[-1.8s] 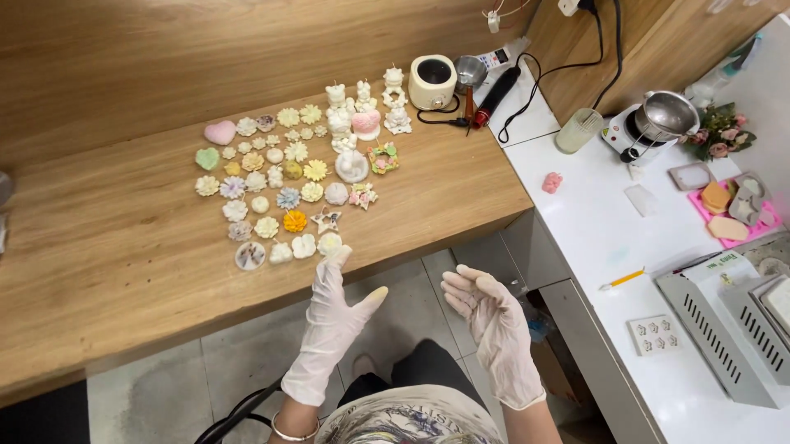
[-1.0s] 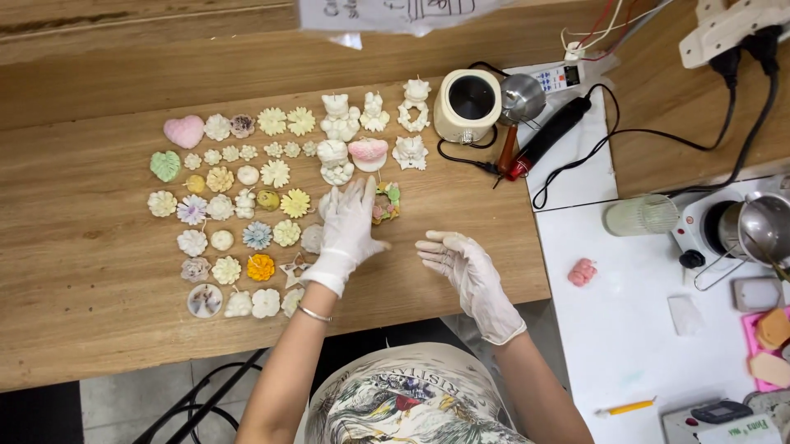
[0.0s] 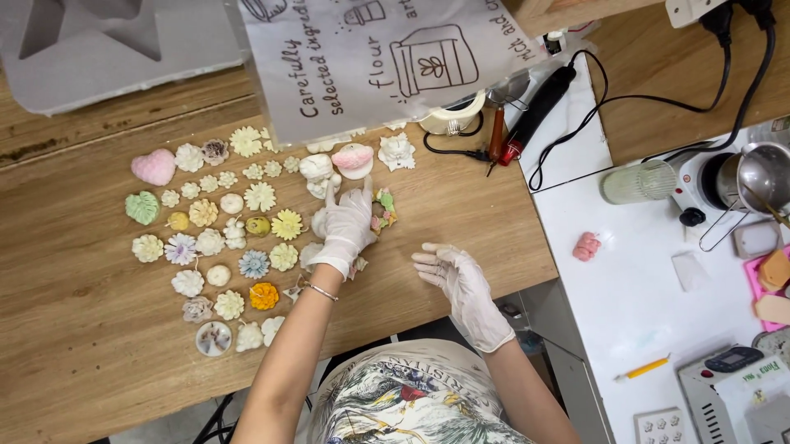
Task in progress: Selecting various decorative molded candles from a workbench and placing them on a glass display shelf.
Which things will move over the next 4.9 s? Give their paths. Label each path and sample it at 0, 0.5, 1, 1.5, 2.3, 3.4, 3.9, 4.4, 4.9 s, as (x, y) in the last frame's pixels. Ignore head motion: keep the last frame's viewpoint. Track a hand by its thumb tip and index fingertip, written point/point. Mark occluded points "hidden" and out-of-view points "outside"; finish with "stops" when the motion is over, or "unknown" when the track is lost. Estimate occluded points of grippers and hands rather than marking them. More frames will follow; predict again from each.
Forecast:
green floral frame candle: (381, 210) (392, 213) (398, 220) (407, 218) (406, 220) (413, 252) (409, 248) (411, 242) (411, 242)
thin white candle wick: hidden hidden hidden (392, 181) hidden (417, 251) (412, 249) hidden hidden
left hand: (375, 239)/(364, 177) (392, 244)/(384, 175) (397, 248)/(389, 179) (401, 252)/(385, 197) (411, 294)/(364, 209) (397, 259)/(371, 258) (375, 222)/(344, 192) (374, 205)/(365, 186) (375, 209)/(369, 184)
right hand: (443, 250)/(427, 246) (426, 206)/(419, 202) (431, 200)/(412, 204) (451, 204)/(422, 191) (447, 202)/(411, 188) (480, 237)/(418, 210) (476, 235)/(412, 212) (473, 228)/(419, 202) (474, 224)/(413, 196)

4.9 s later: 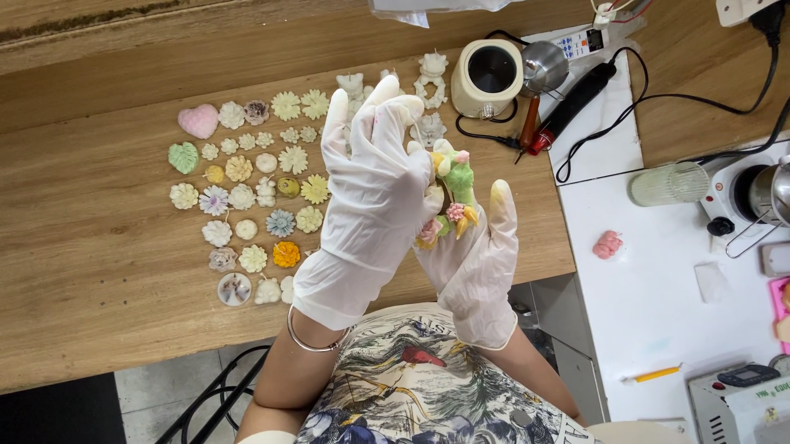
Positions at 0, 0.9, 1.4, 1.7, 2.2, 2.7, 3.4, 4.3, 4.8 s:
green floral frame candle: (444, 192) (439, 197) (412, 201) (424, 203) (414, 202) (412, 201) (410, 201) (417, 214) (405, 231)
thin white candle wick: hidden (430, 153) (389, 162) (403, 160) (396, 155) (396, 163) (396, 178) (415, 214) (404, 230)
left hand: (415, 155)/(414, 127) (365, 152)/(366, 123) (348, 170)/(416, 163) (359, 170)/(426, 161) (353, 173)/(415, 158) (355, 185)/(414, 166) (354, 181)/(416, 166) (350, 179)/(417, 170) (338, 190)/(395, 185)
right hand: (506, 181)/(451, 149) (509, 184)/(452, 154) (477, 176)/(420, 165) (495, 164)/(451, 169) (424, 226)/(416, 199) (400, 233)/(404, 220) (392, 232)/(414, 226) (562, 165)/(528, 170) (431, 216)/(413, 215)

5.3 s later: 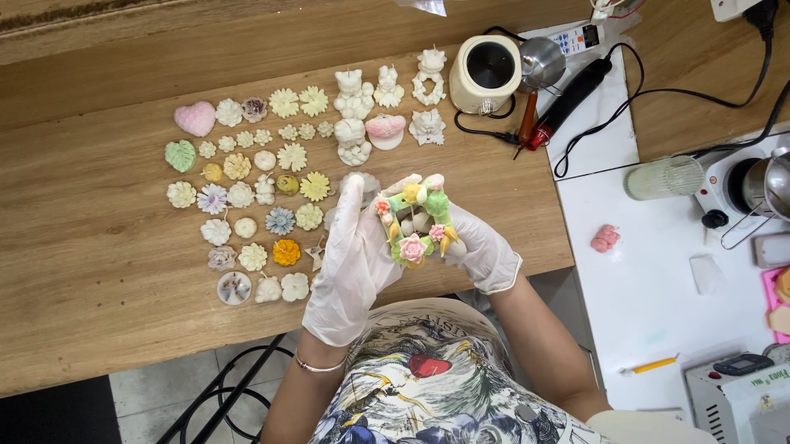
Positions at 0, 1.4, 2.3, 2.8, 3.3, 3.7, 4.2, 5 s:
green floral frame candle: (415, 223) (414, 241) (418, 251) (420, 250) (409, 233) (411, 229) (413, 228) (425, 214)
thin white candle wick: (412, 220) (416, 237) (420, 244) (423, 245) (410, 226) (409, 225) hidden hidden
left hand: (350, 184)/(402, 178) (346, 190)/(420, 192) (355, 199)/(419, 197) (365, 198)/(421, 198) (350, 192)/(406, 180) (346, 191)/(405, 177) (353, 190)/(408, 178) (380, 186)/(421, 172)
right hand: (428, 206)/(414, 206) (430, 229)/(404, 219) (434, 232)/(398, 228) (439, 246)/(401, 234) (432, 213)/(403, 203) (432, 208)/(397, 202) (433, 221)/(422, 219) (457, 204)/(462, 199)

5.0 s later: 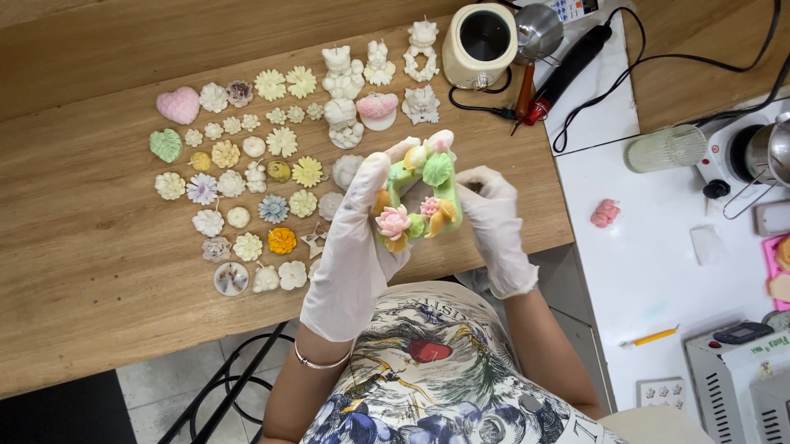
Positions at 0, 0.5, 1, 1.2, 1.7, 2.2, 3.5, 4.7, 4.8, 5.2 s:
green floral frame candle: (417, 194) (442, 212) (465, 215) (481, 216) (479, 218) (469, 212) (469, 246) (454, 207) (445, 206) (438, 206)
left hand: (369, 167)/(412, 150) (389, 181)/(429, 160) (409, 184)/(453, 157) (420, 197)/(463, 152) (416, 213)/(461, 160) (404, 204)/(450, 152) (369, 165)/(481, 189) (405, 190)/(435, 168) (412, 194)/(446, 151) (399, 188)/(433, 149)
right hand: (452, 183)/(457, 178) (453, 189)/(445, 188) (579, 233)/(553, 205) (512, 284)/(491, 218) (477, 266)/(479, 196) (529, 265)/(496, 199) (483, 202)/(472, 190) (440, 233)/(444, 221) (442, 230)/(446, 219) (478, 203)/(474, 194)

